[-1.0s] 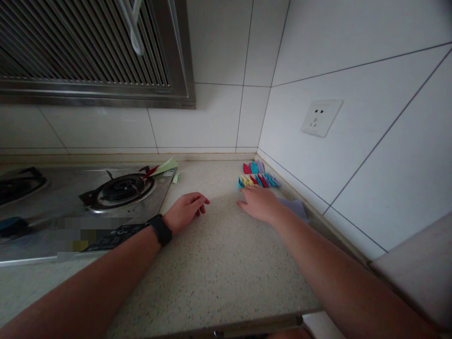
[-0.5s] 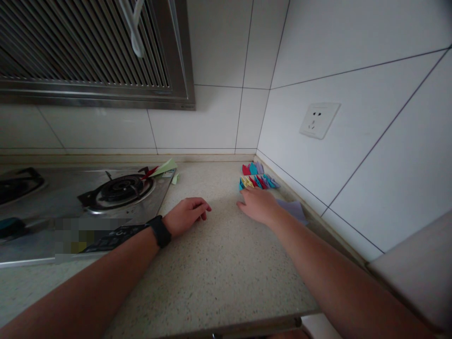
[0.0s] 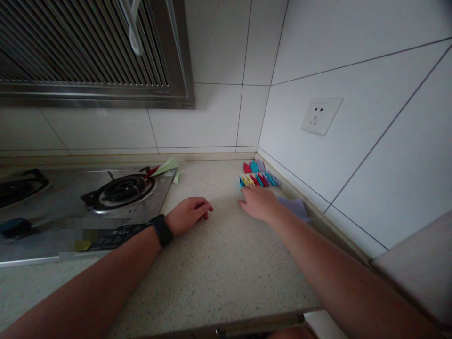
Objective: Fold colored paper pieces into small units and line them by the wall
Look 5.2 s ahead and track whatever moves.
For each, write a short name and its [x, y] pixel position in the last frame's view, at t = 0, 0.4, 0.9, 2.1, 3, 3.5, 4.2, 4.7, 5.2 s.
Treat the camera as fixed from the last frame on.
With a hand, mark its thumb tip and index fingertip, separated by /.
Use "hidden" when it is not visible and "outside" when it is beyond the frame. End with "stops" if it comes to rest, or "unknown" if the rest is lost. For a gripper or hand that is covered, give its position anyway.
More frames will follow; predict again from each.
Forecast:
light green paper airplane: [166, 168] [166, 168] [166, 168] [166, 168] [166, 168] [173, 169] [188, 164] [216, 175] [224, 181]
left hand: [210, 206]/[213, 213] [211, 207]/[213, 214] [210, 207]/[213, 214] [209, 208]/[209, 210] [164, 170]/[164, 161] [170, 177]/[166, 176] [177, 174]/[178, 168] [203, 183]/[203, 179] [215, 200]/[214, 194]
right hand: [240, 200]/[245, 196] [240, 200]/[243, 196] [222, 232]/[225, 229] [223, 233]/[229, 230] [225, 232]/[228, 227] [224, 231]/[227, 227] [223, 231]/[229, 227] [225, 216]/[227, 215] [226, 201]/[223, 198]

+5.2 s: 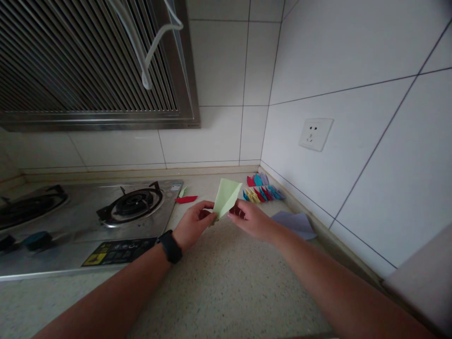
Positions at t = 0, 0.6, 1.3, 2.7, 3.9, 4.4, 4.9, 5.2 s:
light green paper airplane: [227, 197] [229, 211] [227, 202] [225, 205] [222, 203] [224, 196] stops
lavender paper airplane: [295, 224] [295, 224] [295, 224] [273, 219] [285, 215] stops
left hand: [219, 215]/[218, 209] [221, 222]/[219, 217] [224, 224]/[223, 222] [223, 226]/[221, 224] [224, 224]/[224, 222] [218, 215]/[218, 213] [219, 215]/[217, 215] [219, 215]/[217, 219]
right hand: [229, 215]/[227, 213] [224, 223]/[222, 216] [227, 214]/[226, 204] [275, 215]/[271, 215] [228, 220]/[230, 216] [233, 210]/[232, 211] [233, 211]/[232, 212] [232, 220]/[227, 214]

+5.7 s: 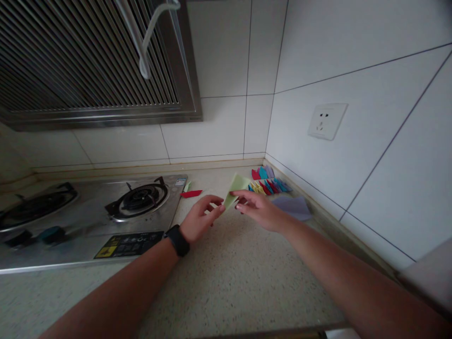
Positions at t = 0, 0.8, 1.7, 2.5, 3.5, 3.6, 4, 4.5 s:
light green paper airplane: [236, 189] [235, 197] [280, 192] [277, 210] [294, 211] stops
red folded paper piece: [191, 194] [191, 194] [191, 194] [191, 194] [191, 194] [194, 192] [194, 195] [218, 200]
left hand: [224, 207]/[222, 203] [220, 203]/[219, 211] [222, 207]/[226, 212] [224, 212]/[228, 219] [196, 201]/[198, 194] [191, 199]/[192, 189] [190, 199]/[191, 194] [211, 205]/[217, 203]
right hand: [237, 206]/[230, 194] [248, 191]/[248, 180] [289, 179]/[286, 181] [280, 204]/[274, 200] [276, 201]/[273, 200] [272, 197]/[270, 199] [265, 198]/[263, 201] [253, 205]/[249, 206]

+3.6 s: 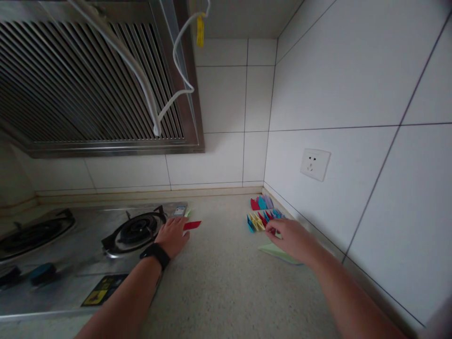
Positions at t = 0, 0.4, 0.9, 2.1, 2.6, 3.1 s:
red folded paper piece: [191, 225] [191, 227] [215, 237] [224, 240] [226, 247] [226, 257]
left hand: [188, 232]/[190, 220] [187, 232]/[189, 225] [208, 241]/[214, 239] [223, 249]/[227, 247] [224, 255]/[227, 255] [225, 262]/[227, 264]
right hand: [269, 234]/[268, 236] [263, 236]/[260, 239] [250, 244]/[247, 245] [232, 250]/[228, 248] [233, 257]/[231, 259] [232, 262]/[231, 265]

